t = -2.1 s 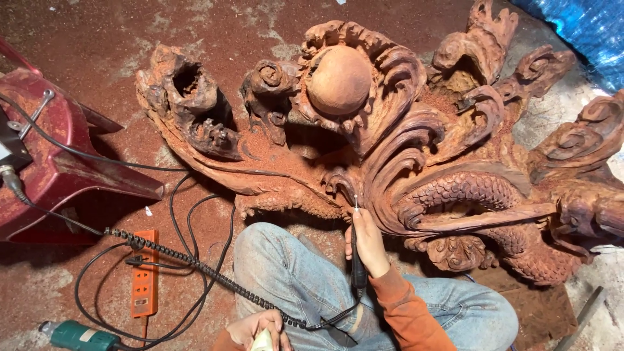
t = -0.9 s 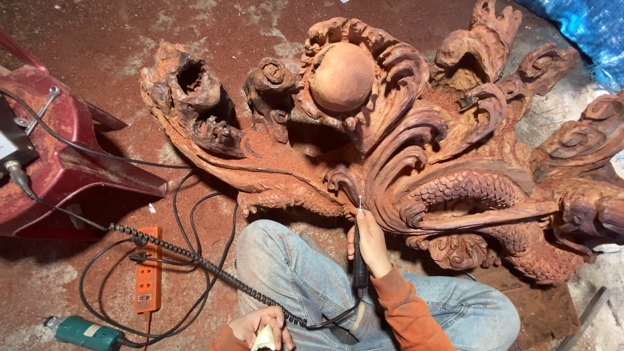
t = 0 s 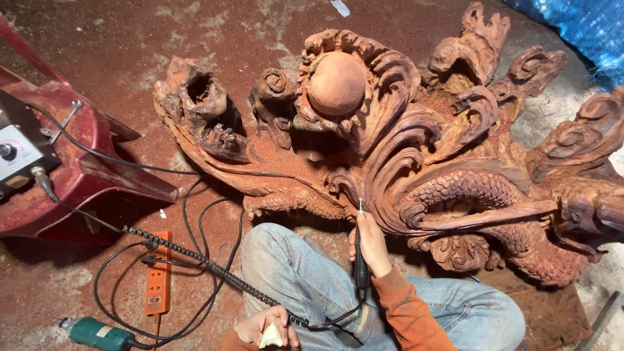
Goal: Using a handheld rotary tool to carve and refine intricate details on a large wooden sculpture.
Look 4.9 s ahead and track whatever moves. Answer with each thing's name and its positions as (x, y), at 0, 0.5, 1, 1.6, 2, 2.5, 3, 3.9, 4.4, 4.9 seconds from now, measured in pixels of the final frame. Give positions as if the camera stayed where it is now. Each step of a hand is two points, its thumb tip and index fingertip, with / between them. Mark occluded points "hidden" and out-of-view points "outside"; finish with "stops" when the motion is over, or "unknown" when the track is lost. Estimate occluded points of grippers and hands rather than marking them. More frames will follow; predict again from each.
black rotary carving handpiece: (361, 257) (360, 260) (343, 238) (338, 234) stops
pale piece of fruit: (271, 336) hidden hidden (299, 319) (300, 319) (300, 318) (299, 318) stops
left hand: (257, 344)/(282, 322) outside/(343, 347) (323, 349)/(329, 341) (298, 336)/(294, 311) (299, 333)/(295, 311) (300, 333)/(296, 310) (299, 333)/(295, 310) (299, 331)/(295, 308) stops
right hand: (362, 216)/(352, 214) (359, 217)/(350, 214) (346, 196)/(335, 196) (345, 190)/(333, 197) (343, 192)/(332, 197) (345, 193)/(333, 196) (342, 192)/(330, 197) (338, 191)/(326, 197) stops

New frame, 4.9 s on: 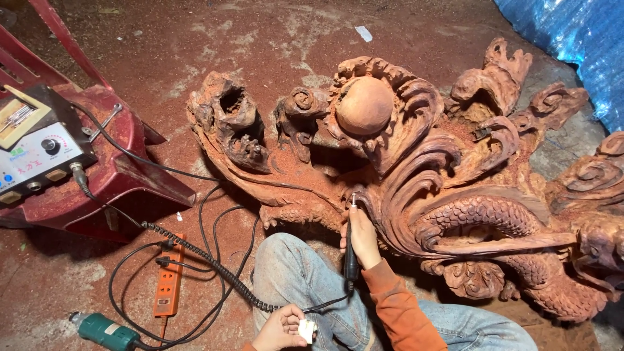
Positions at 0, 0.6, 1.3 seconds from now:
black rotary carving handpiece: (350, 252) (355, 260) (352, 270)
pale piece of fruit: (307, 331) (307, 326) (322, 344)
left hand: (306, 345)/(303, 322) (305, 341)/(302, 317) (318, 348)/(321, 341)
right hand: (355, 208)/(343, 215) (363, 217)/(349, 221) (344, 236)/(339, 235)

